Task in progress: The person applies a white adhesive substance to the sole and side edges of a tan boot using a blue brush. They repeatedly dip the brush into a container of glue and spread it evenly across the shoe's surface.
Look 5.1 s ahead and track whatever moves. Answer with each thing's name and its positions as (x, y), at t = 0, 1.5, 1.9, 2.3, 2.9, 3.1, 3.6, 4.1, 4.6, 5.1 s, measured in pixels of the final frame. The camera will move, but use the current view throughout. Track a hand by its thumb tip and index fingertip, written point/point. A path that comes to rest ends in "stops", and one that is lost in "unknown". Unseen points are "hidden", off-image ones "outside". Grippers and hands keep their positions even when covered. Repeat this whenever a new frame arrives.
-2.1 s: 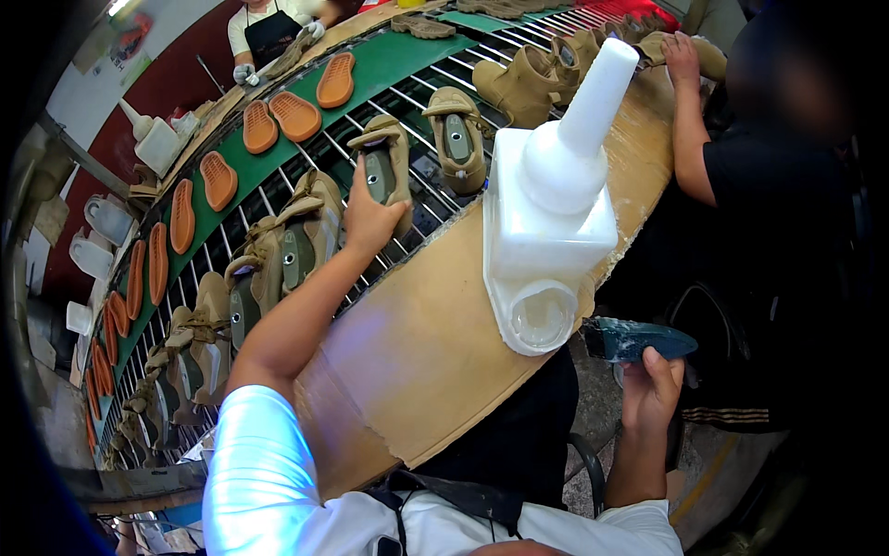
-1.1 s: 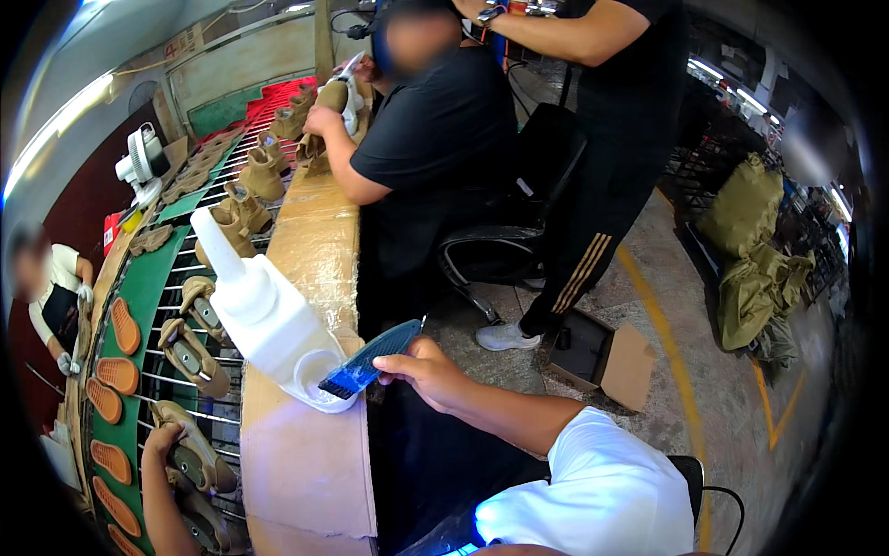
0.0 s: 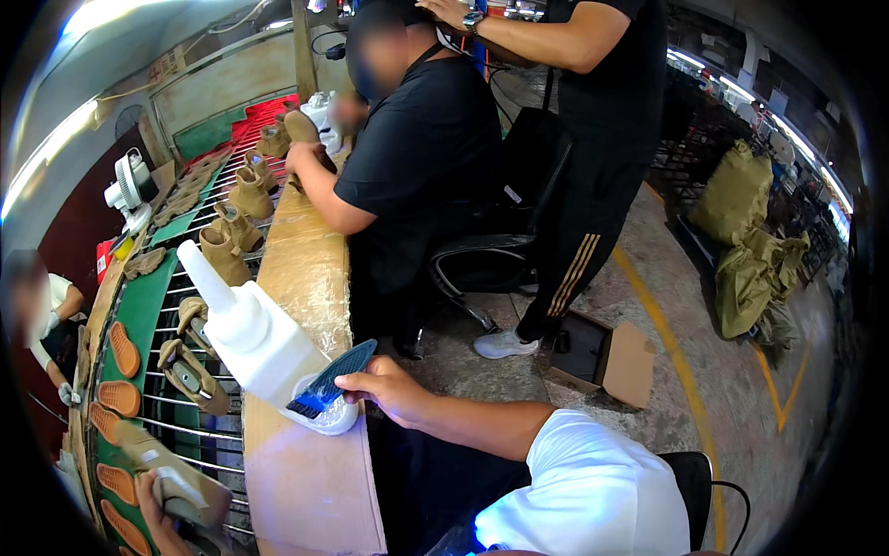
blue glue brush: (333, 379) (387, 408) (406, 421) (384, 447) (337, 438) (317, 437) (298, 456) (299, 479) (307, 487) (373, 458)
tan lace-up shoe: (175, 477) outside outside outside outside outside outside outside outside (351, 507)
left hand: (153, 476)/(148, 463) outside/(264, 540) outside/(283, 545) outside/(259, 541) outside/(289, 549) outside/(259, 545) outside/(285, 544) outside/(289, 542) outside/(265, 542) (297, 501)/(294, 471)
right hand: (340, 378)/(337, 381) (389, 414)/(380, 408) (410, 425)/(396, 419) (398, 440)/(377, 438) (356, 434)/(334, 432) (336, 432)/(317, 426) (315, 454)/(300, 446) (311, 471)/(297, 465) (315, 488)/(298, 476) (395, 452)/(356, 439)

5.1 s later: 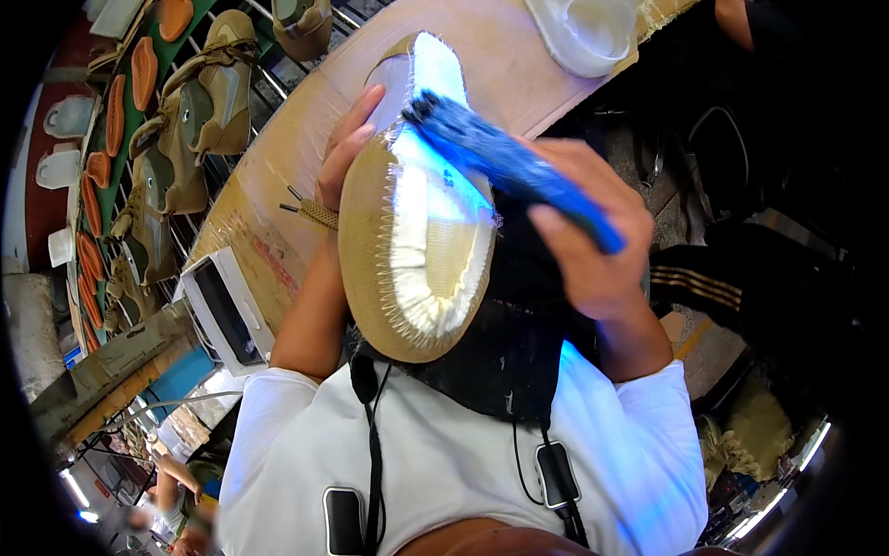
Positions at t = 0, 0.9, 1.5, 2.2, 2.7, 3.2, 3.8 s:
blue glue brush: (514, 170) (462, 117) (432, 134) (362, 87) (400, 134) (410, 63) (425, 145)
tan lace-up shoe: (415, 202) (344, 210) (322, 212) (303, 213) (330, 203) (319, 205) (324, 208)
left hand: (348, 109)/(387, 73) (287, 161)/(321, 116) (267, 153)/(292, 112) (267, 161)/(281, 127) (291, 158)/(291, 129) (303, 172)/(279, 151) (305, 160)/(286, 142)
right hand: (543, 197)/(530, 128) (486, 155)/(466, 107) (471, 139)/(446, 124) (360, 86)/(369, 80) (394, 134)/(405, 128) (412, 49)/(411, 52) (425, 135)/(416, 126)

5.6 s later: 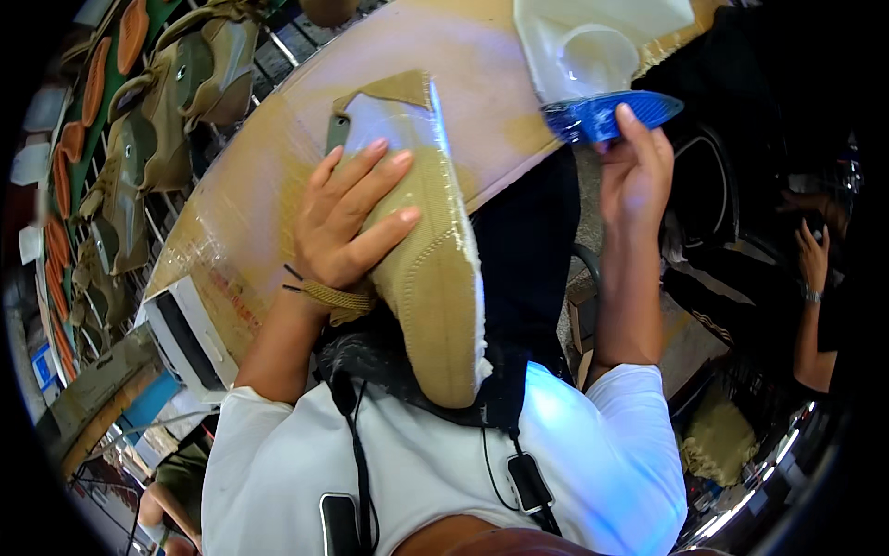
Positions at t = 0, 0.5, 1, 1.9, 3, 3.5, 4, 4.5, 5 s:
blue glue brush: (611, 117) (480, 59) (474, 77) (505, 131) (659, 92) (570, 148) (522, 266) (550, 408) (540, 209)
tan lace-up shoe: (415, 239) (397, 239) (392, 244) (386, 263) (359, 273) (361, 276) (363, 280) (361, 280) (358, 264)
left hand: (395, 223)/(402, 211) (387, 230)/(399, 223) (378, 232)/(388, 223) (363, 232)/(367, 227) (316, 218)/(306, 197) (326, 230)/(311, 211) (318, 232)/(330, 209) (312, 223)/(307, 191) (318, 233)/(283, 174)
right hand: (624, 99)/(618, 96) (471, 58)/(475, 55) (464, 82)/(471, 68) (504, 138)/(511, 117) (636, 89)/(647, 80) (587, 139)/(582, 119) (536, 302)/(536, 217) (550, 474)/(584, 341) (549, 272)/(574, 181)

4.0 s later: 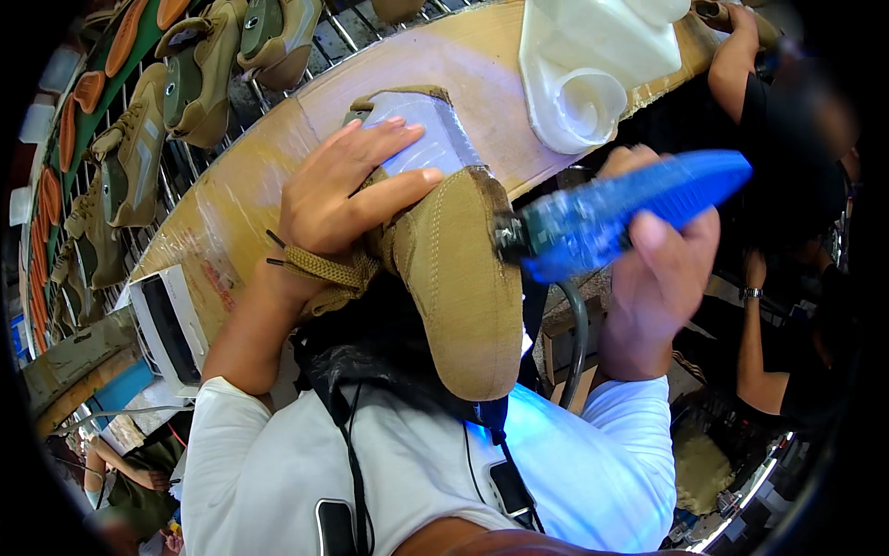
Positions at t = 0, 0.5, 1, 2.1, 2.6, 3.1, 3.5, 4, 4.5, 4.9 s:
blue glue brush: (621, 213) (665, 296) (632, 175) (643, 85) (618, 133) (565, 155) (537, 124) (499, 263) (526, 160) (467, 275)
tan lace-up shoe: (444, 243) (452, 239) (455, 220) (436, 4) (287, 52) (362, 201) (360, 212) (340, 201) (346, 219) (325, 225)
left hand: (402, 194)/(431, 169) (404, 182)/(429, 142) (406, 193)/(417, 117) (377, 101)/outside (292, 107)/(272, 50) (327, 260)/(331, 137) (328, 296)/(319, 150) (304, 261)/(309, 130) (306, 262)/(326, 144) (270, 214)/(307, 166)
right hand: (639, 230)/(624, 184) (680, 345)/(675, 249) (643, 212)/(647, 163) (626, 121)/(656, 70) (606, 132)/(613, 120) (589, 154)/(569, 136) (557, 138)/(569, 94) (490, 284)/(498, 252) (507, 191)/(536, 139) (454, 293)/(467, 262)

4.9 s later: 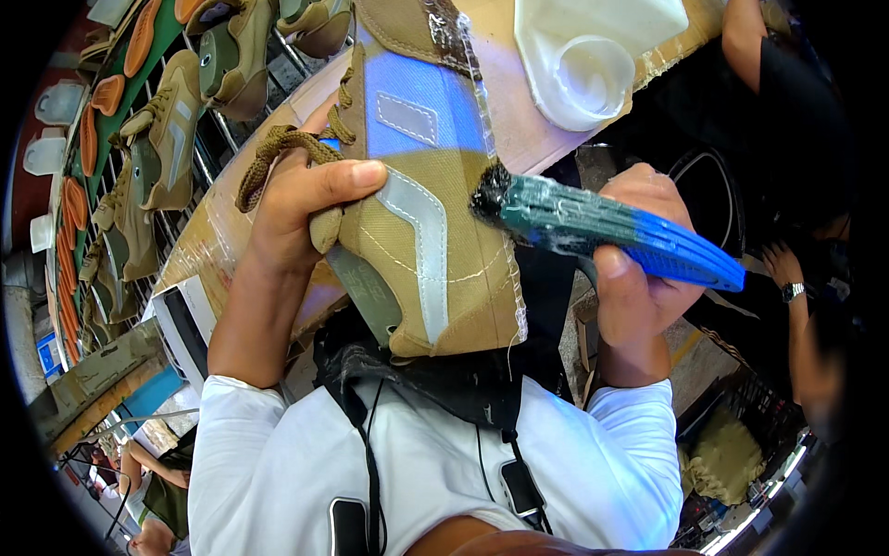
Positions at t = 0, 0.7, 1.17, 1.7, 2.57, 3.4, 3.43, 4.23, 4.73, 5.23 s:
blue glue brush: (607, 228) (610, 103) (568, 170) (581, 238) (603, 413) (468, 204) (520, 142) (734, 193) (704, 167) (675, 163)
tan lace-up shoe: (424, 181) (383, 167) (380, 165) (352, 177) (292, 214) (233, 225) (226, 229) outside outside hidden
tan lace-up shoe: (314, 22) (314, 22) (314, 22) (314, 22) (314, 22) (314, 22) (314, 22) (314, 22) (299, 19) outside
left hand: (362, 163)/(394, 117) (311, 132)/(352, 138) (309, 123)/(353, 127) (257, 131)/(309, 122) (260, 184)/(310, 180) (272, 208)/(317, 228) (269, 211)/(305, 230) outside outside outside
right hand: (593, 249)/(608, 213) (617, 107)/(626, 93) (553, 192)/(561, 144) (554, 288)/(564, 205) (631, 506)/(669, 326) (538, 234)/(497, 129) (554, 171)/(531, 88) (737, 207)/(737, 192) (717, 185)/(714, 166) (674, 167)/(678, 153)

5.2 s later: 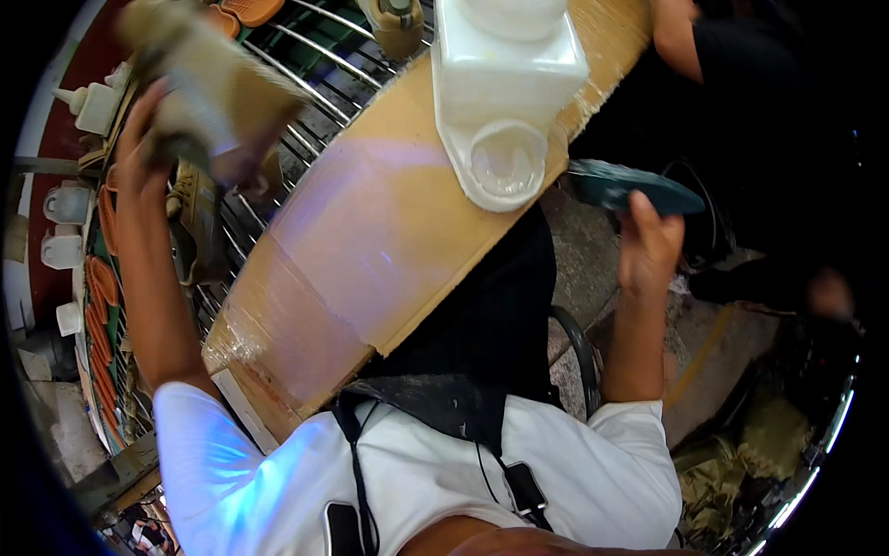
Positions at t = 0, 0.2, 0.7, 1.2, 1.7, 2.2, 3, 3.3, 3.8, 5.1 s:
blue glue brush: (635, 189) (541, 165) (523, 144) (555, 150) (558, 161) (417, 259) (381, 234) (393, 272) (397, 300) (519, 199)
tan lace-up shoe: (215, 90) (159, 281) (242, 280) (321, 337) (374, 364) (382, 364) (386, 366) (383, 366) (382, 367) (367, 369)
left hand: (153, 98)/(164, 81) (119, 283)/(139, 225) (193, 350)/(199, 305) (292, 313)/(263, 268) (355, 346)/(326, 329) (352, 359)/(348, 350) (344, 362)/(344, 358) (341, 362)/(342, 361) (340, 363)/(341, 362) (335, 364)/(321, 357)
right hand: (634, 193)/(637, 179) (533, 174)/(541, 164) (511, 164)/(512, 149) (538, 165)/(543, 146) (565, 151)/(563, 149) (425, 244)/(422, 242) (375, 236)/(380, 227) (384, 271)/(390, 259) (396, 304)/(398, 287) (510, 206)/(512, 197)

